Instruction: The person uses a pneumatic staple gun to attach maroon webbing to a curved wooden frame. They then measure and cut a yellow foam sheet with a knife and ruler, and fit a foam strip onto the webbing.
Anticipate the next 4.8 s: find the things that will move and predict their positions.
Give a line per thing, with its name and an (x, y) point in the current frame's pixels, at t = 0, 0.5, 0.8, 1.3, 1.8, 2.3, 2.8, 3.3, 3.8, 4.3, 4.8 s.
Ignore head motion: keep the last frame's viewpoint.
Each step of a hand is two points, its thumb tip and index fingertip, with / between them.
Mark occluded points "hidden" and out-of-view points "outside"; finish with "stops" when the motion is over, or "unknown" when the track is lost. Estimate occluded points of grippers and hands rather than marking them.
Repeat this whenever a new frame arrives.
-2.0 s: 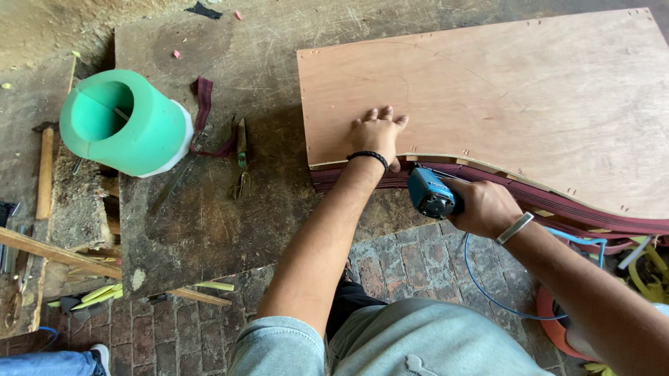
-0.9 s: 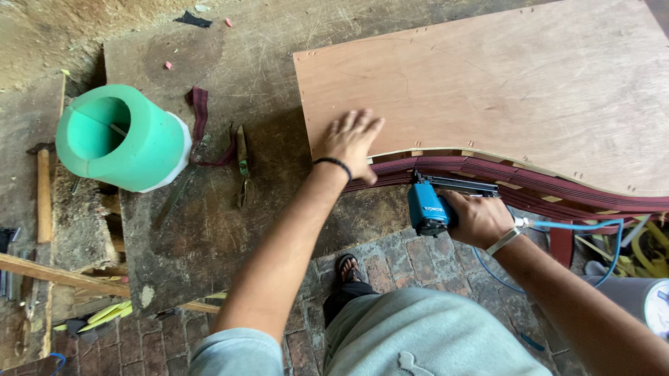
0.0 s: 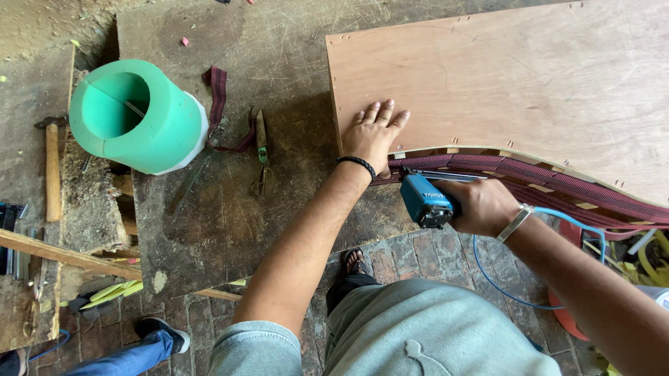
blue pneumatic staple gun: (425, 200) (423, 219) (509, 229) outside outside outside outside outside outside outside outside
left hand: (382, 177)/(407, 109) (391, 177)/(413, 109) (442, 171)/(443, 98) outside outside outside/(667, 230) (660, 214)/(649, 227) (658, 210)/(646, 225) (631, 219)/(625, 220) (628, 234)/(625, 237) outside
right hand: (449, 213)/(431, 180) (441, 234)/(435, 196) (526, 254)/(525, 217) outside outside outside outside outside outside outside outside

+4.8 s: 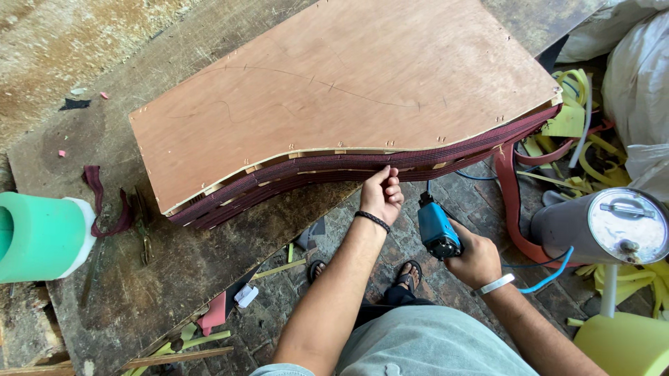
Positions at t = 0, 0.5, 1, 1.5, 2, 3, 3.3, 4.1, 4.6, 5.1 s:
blue pneumatic staple gun: (437, 228) (445, 224) (437, 220) (447, 224) (444, 234) (431, 248) (414, 245) (428, 242) (422, 243) (400, 213)
left hand: (387, 166)/(393, 171) (391, 165)/(390, 175) (390, 164)/(391, 169) (405, 164)/(399, 171) (406, 170)/(398, 175) (391, 169)/(384, 174) (399, 168)/(395, 173) (400, 170)/(395, 170) (407, 182)/(406, 184) (350, 196)/(354, 193)
right hand: (449, 256)/(446, 218) (457, 250)/(452, 213) (450, 246)/(445, 210) (456, 251)/(454, 217) (455, 258)/(452, 224) (443, 276)/(441, 241) (425, 271)/(421, 236) (437, 267)/(436, 234) (432, 268)/(429, 235) (421, 227)/(409, 191)

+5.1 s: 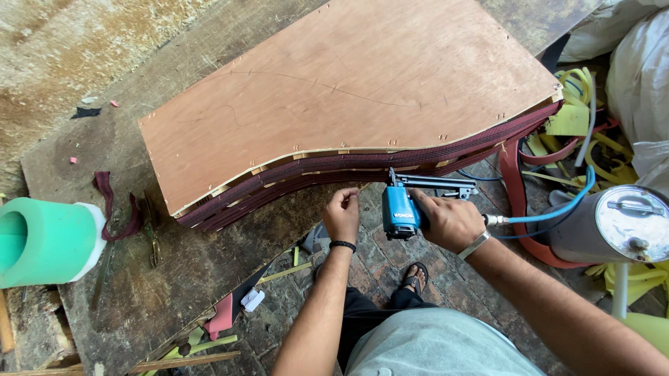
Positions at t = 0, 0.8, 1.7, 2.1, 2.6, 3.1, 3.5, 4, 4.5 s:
blue pneumatic staple gun: (402, 209) (485, 181) (490, 178) (481, 169) (475, 193) (502, 202) (488, 197) (474, 195) (470, 196)
curved plywood frame with maroon webbing: (350, 102) (350, 102) (350, 102) (350, 102) (350, 102) (344, 100) (360, 93) stops
left hand: (353, 194)/(357, 191) (423, 162)/(425, 171) (433, 158)/(429, 173) (431, 155)/(425, 173) (432, 156)/(428, 171) (428, 156)/(423, 173) (428, 152)/(426, 166) (416, 153)/(416, 166) (417, 151)/(418, 163)
right hand: (424, 223)/(411, 187) (470, 205)/(485, 190) (521, 201)/(497, 158) (519, 174)/(485, 149) (510, 208)/(486, 170) (524, 223)/(514, 185) (511, 203)/(492, 173) (487, 203)/(478, 168) (488, 200)/(472, 171)

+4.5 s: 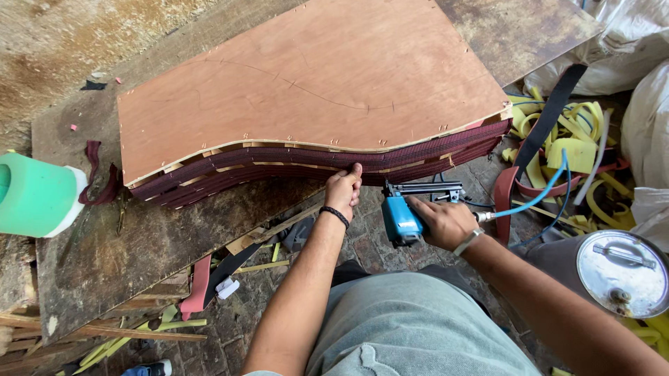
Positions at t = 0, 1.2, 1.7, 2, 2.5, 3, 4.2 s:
blue pneumatic staple gun: (403, 217) (484, 164) (470, 170) (467, 171) (461, 194) (461, 212) (472, 37)
curved plywood frame with maroon webbing: (314, 101) (301, 97) stops
left hand: (359, 164)/(359, 176) (432, 146)/(434, 162) (427, 147)/(430, 159) (417, 156)/(420, 162) (394, 175)/(398, 169) (363, 151)/(371, 147) (444, 9)/(443, 4)
right hand: (422, 225)/(408, 192) (517, 187)/(504, 145) (510, 178)/(481, 142) (506, 178)/(483, 149) (497, 203)/(480, 169) (486, 230)/(474, 193) (490, 38)/(480, 7)

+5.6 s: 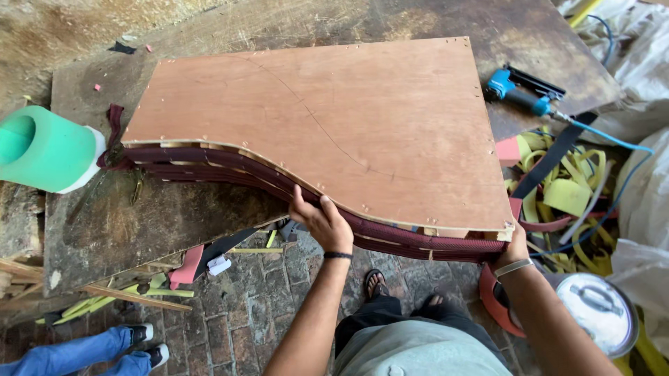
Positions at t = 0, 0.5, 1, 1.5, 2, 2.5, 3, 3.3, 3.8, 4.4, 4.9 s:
curved plywood frame with maroon webbing: (329, 146) (367, 223) outside outside outside outside outside stops
left hand: (324, 196)/(295, 186) (322, 288)/(303, 257) outside outside outside outside outside outside outside outside outside
right hand: (505, 204)/(487, 200) outside outside outside outside outside outside outside outside outside outside

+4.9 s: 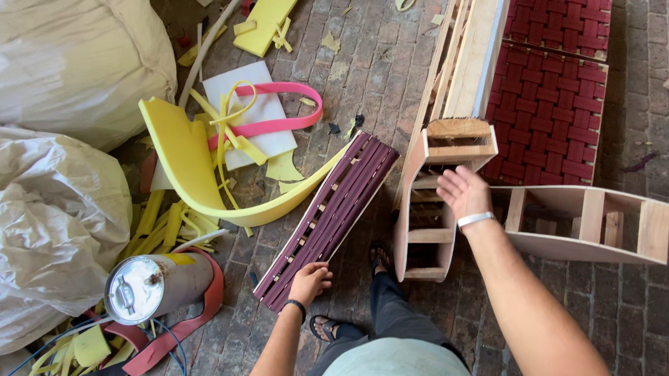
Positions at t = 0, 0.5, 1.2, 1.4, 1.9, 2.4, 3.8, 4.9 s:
curved plywood frame with maroon webbing: (436, 198) (439, 186) (439, 268) (452, 311) (455, 323) (558, 299) (548, 207) hidden
left hand: (327, 265)/(330, 261) (327, 272)/(327, 265) (339, 328)/(339, 317) (358, 355)/(358, 344) (371, 360)/(373, 349) (417, 326)/(416, 317) (442, 328)/(432, 321) (271, 321)/(271, 316)
right hand: (462, 168)/(455, 167) (473, 101)/(453, 120) (483, 212)/(458, 222) (511, 275)/(477, 276) (472, 300)/(480, 313) outside/(647, 276) (538, 237)/(531, 227) (265, 214)/(263, 208)

